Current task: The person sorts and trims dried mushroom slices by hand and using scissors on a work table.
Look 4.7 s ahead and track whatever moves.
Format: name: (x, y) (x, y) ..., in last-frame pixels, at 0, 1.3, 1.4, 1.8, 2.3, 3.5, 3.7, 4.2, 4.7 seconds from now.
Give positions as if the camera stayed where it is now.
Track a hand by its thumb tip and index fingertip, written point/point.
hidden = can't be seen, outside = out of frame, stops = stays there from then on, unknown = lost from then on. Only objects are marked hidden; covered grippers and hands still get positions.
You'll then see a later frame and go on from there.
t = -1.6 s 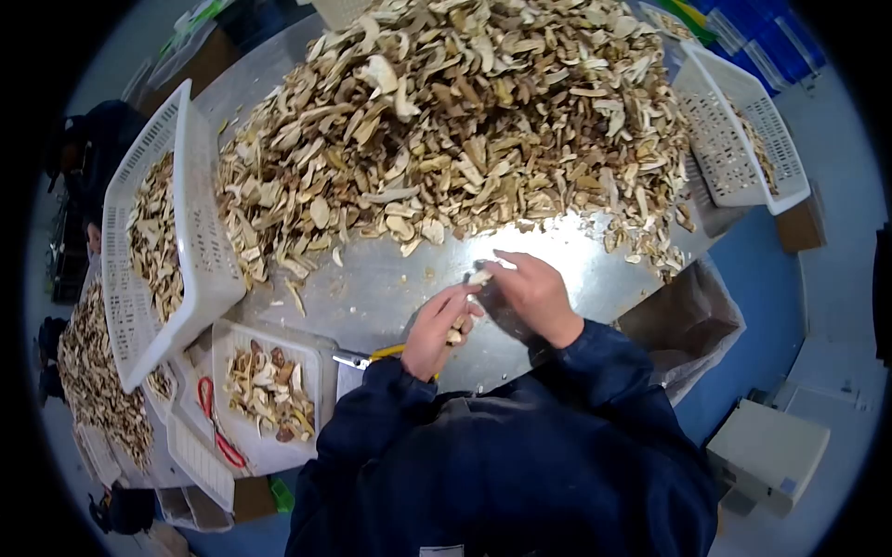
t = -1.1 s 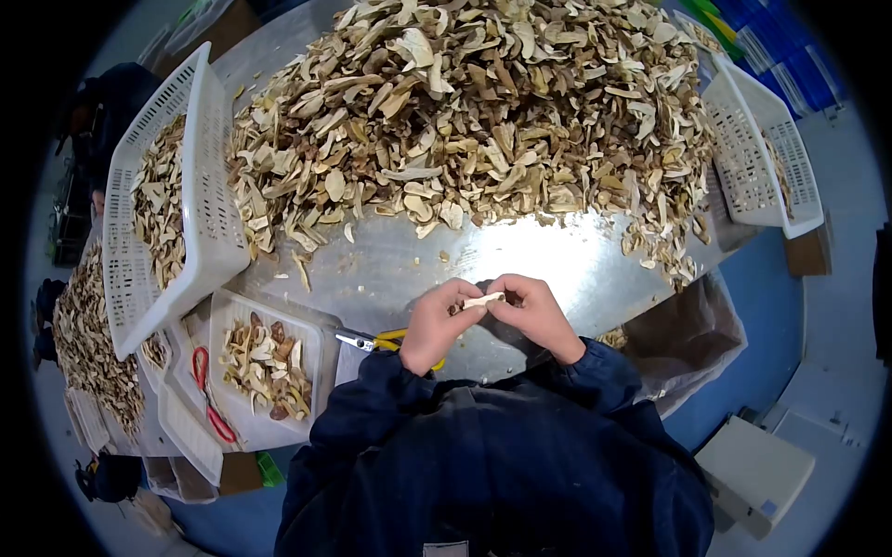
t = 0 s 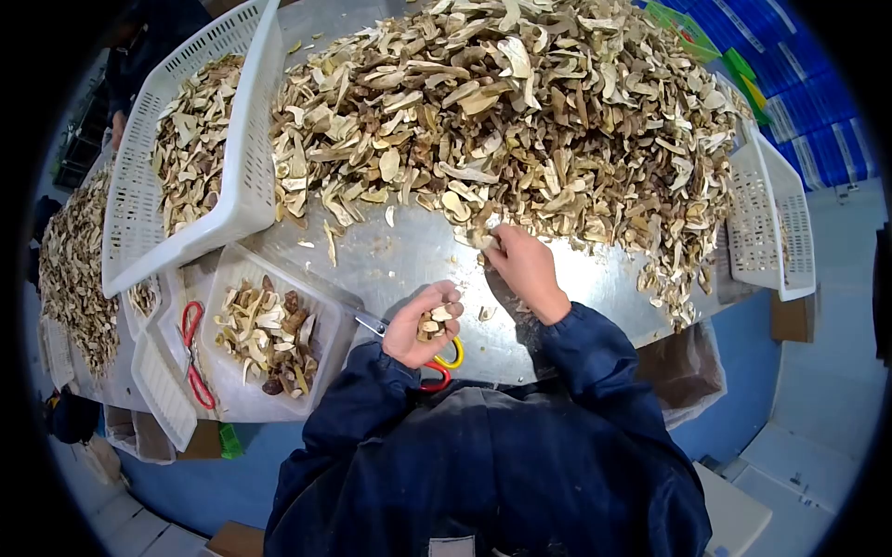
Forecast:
handful of dried mushroom slices: (435, 322) (435, 334) (435, 334) (433, 338) (403, 327) (423, 319) (426, 316) (441, 318) hidden
small white mushroom piece: (486, 242) (460, 310) (459, 309) (456, 315) hidden hidden hidden hidden hidden
tapered cream mushroom slice: hidden hidden hidden hidden hidden hidden hidden (458, 266) (467, 316)
left hand: (440, 296)/(448, 287) (450, 305)/(454, 306) (448, 304)/(449, 309) (450, 311)/(451, 315) (409, 303)/(410, 290) (416, 285)/(438, 271) (417, 283)/(433, 271) (443, 290)/(451, 281) (473, 323)/(473, 315)
right hand: (491, 248)/(499, 240) (475, 303)/(466, 333) (473, 308)/(465, 322) (465, 320)/(466, 322) (492, 239)/(481, 226) (469, 263)/(477, 256) (464, 242)/(469, 235) (463, 280)/(468, 288) (485, 315)/(481, 303)

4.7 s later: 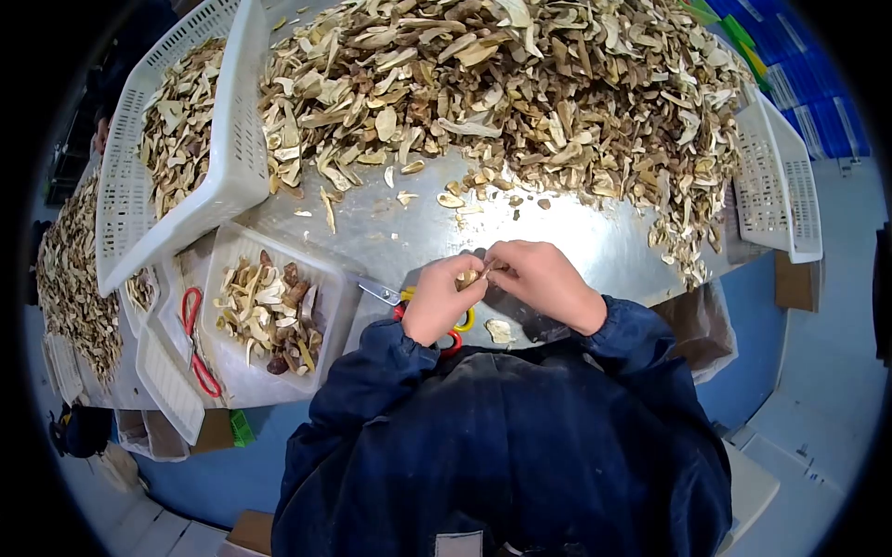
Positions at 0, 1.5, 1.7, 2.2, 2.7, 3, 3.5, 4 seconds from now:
handful of dried mushroom slices: hidden (435, 299) (436, 302) (433, 301) (436, 302) (439, 288) (447, 302) (453, 300)
left hand: (483, 281)/(482, 274) (431, 262)/(446, 259) (434, 263)/(449, 263) (430, 264)/(446, 263) (433, 265)/(453, 256) (427, 257)/(447, 239) (441, 262)/(461, 246) (447, 262)/(466, 254)
right hand: (496, 272)/(491, 260) (482, 203)/(484, 195) (475, 220)/(484, 219) (494, 175)/(491, 160) (458, 190)/(462, 187) (449, 236)/(456, 218) (517, 221)/(519, 222) (497, 223)/(497, 224)

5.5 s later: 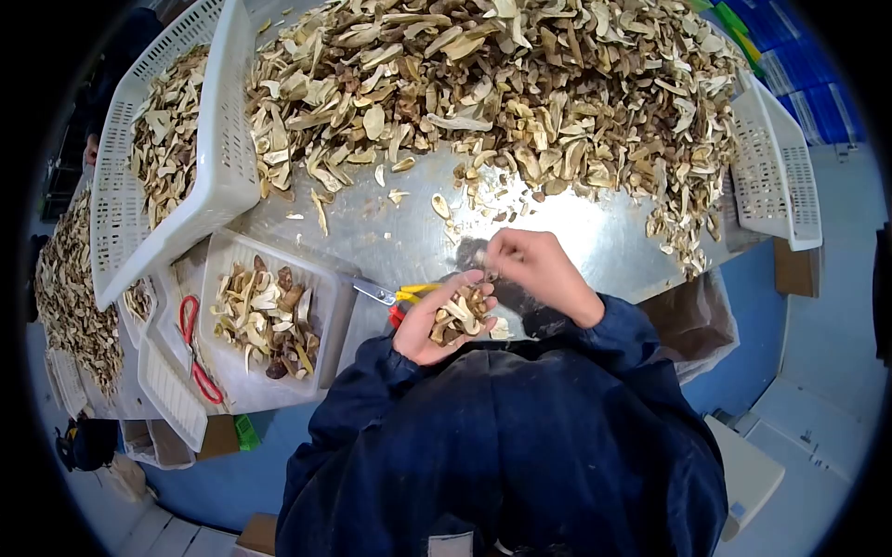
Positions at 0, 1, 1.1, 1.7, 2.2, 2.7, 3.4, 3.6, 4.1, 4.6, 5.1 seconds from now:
brown-edged mushroom slice: hidden hidden hidden hidden (533, 215) (537, 220) (509, 281) (510, 290) (503, 317) (506, 319) hidden
left hand: (454, 278)/(480, 276) (196, 312)/(197, 297) (202, 301)/(201, 286) (473, 246)/(495, 244) (483, 278)/(498, 268) (475, 277)/(501, 265) (507, 295)/(495, 289) (511, 304)/(496, 297) (511, 333)/(499, 324) (506, 332)/(489, 325) (437, 262)/(449, 261)
right hand: (490, 259)/(497, 258) (574, 211)/(563, 208) (596, 197)/(586, 191) (542, 215)/(544, 203) (556, 224)/(552, 207) (548, 236)/(554, 227) (523, 284)/(521, 278) (520, 294)/(522, 291) (514, 321)/(517, 323) (509, 308)/(513, 318) (539, 235)/(547, 234)

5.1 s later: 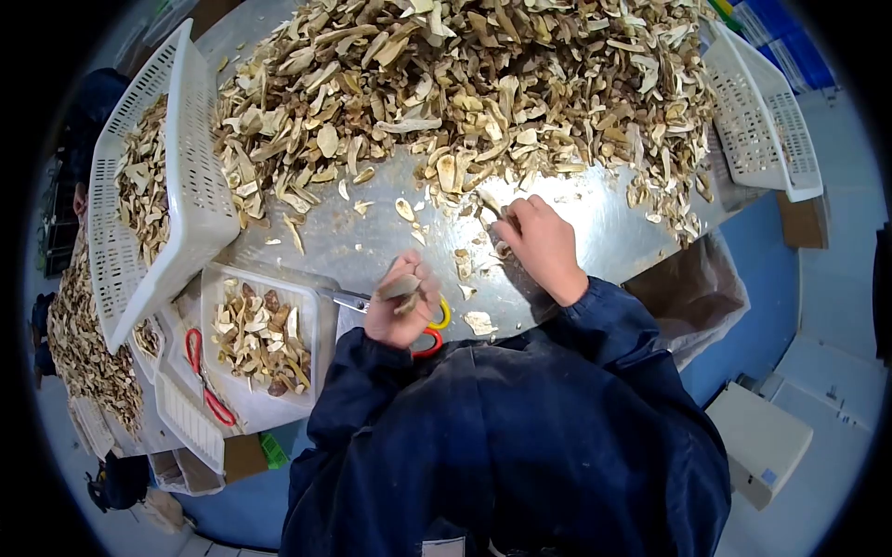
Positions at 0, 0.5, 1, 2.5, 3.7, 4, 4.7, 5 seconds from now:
handful of dried mushroom slices: (400, 288) (417, 297) (402, 292) (400, 294) (423, 282) (441, 279) (436, 270) (443, 269)
left hand: (400, 267)/(412, 264) (404, 250)/(430, 230) (401, 257)/(415, 246) (391, 257)/(405, 243) (416, 250)/(428, 245) (433, 251)/(445, 244) (455, 271)/(456, 259) (474, 282)/(481, 260)
right hand: (504, 223)/(514, 221) (478, 212)/(498, 216) (455, 194)/(471, 195) (437, 183)/(458, 182) (512, 187)/(525, 196) (530, 144)/(534, 135) (496, 224)/(503, 215) (566, 212)/(560, 213)

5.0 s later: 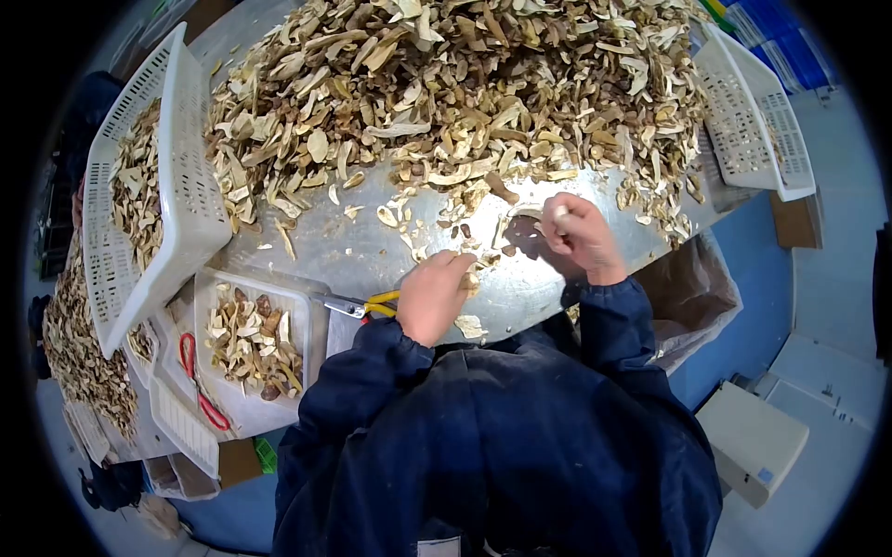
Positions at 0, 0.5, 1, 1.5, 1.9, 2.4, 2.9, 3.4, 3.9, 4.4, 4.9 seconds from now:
handful of dried mushroom slices: (432, 273) (443, 272) (401, 295) (427, 292) (440, 290) (443, 292) (433, 304) (421, 307) (421, 308) (427, 280) (438, 311)
short cream mushroom slice: hidden hidden hidden (508, 220) (466, 259) (465, 268) (452, 284) hidden hidden hidden hidden
long yellowish mushroom slice: hidden hidden hidden hidden hidden hidden hidden hidden hidden (453, 243) (461, 267)
few pale mushroom pieces: hidden hidden hidden hidden hidden hidden hidden (502, 195) (497, 214) (491, 235) (497, 231)
left hand: (463, 285)/(470, 263) (463, 280)/(457, 270) (409, 272)/(409, 270) (437, 269)/(444, 263) (452, 259)/(457, 255) (447, 266)/(453, 259) (440, 271)/(444, 274) (417, 265)/(423, 275) (424, 271)/(430, 267) (448, 266)/(450, 257) (447, 277)/(473, 275)
right hand: (554, 215)/(547, 216) (483, 269)/(484, 272) (494, 268)/(485, 265) (521, 228)/(530, 223) (479, 272)/(483, 260) (486, 280)/(488, 293) (476, 282)/(482, 302) (495, 202)/(493, 210) (483, 201)/(477, 185) (465, 242)/(469, 245) (472, 238)/(472, 242)

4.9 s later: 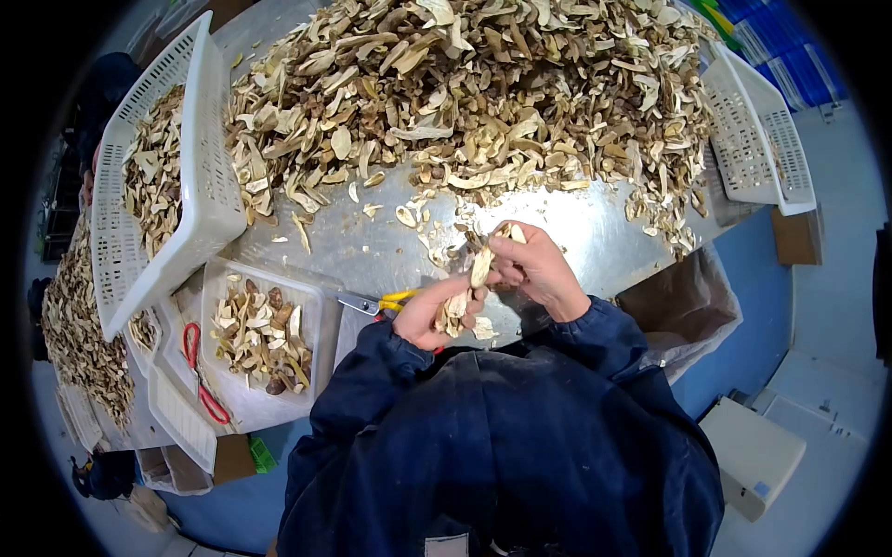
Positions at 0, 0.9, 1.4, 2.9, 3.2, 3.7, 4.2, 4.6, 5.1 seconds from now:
handful of dried mushroom slices: (454, 309) (431, 292) (427, 280) (410, 286) (404, 287) (400, 293) (402, 302) (403, 298) (396, 303)
long yellowish mushroom slice: (481, 266) (485, 300) stops
few pale mushroom pieces: (516, 234) (504, 216) (498, 208) hidden (550, 188) (500, 183) (462, 175) (459, 173) (455, 171)
left hand: (465, 276)/(489, 277) (433, 261)/(448, 256) (433, 257)/(443, 243) (398, 255)/(402, 243) (393, 256)/(399, 245) (386, 261)/(398, 250) (390, 268)/(397, 264) (393, 266)/(400, 256) (385, 268)/(397, 261)
right hand: (492, 239)/(492, 244) (491, 188)/(488, 178) (472, 222)/(471, 222) (478, 186)/(491, 184) (542, 166)/(533, 168) (488, 189)/(494, 192) (454, 179)/(464, 176) (454, 184)/(450, 171) (441, 183)/(444, 177)

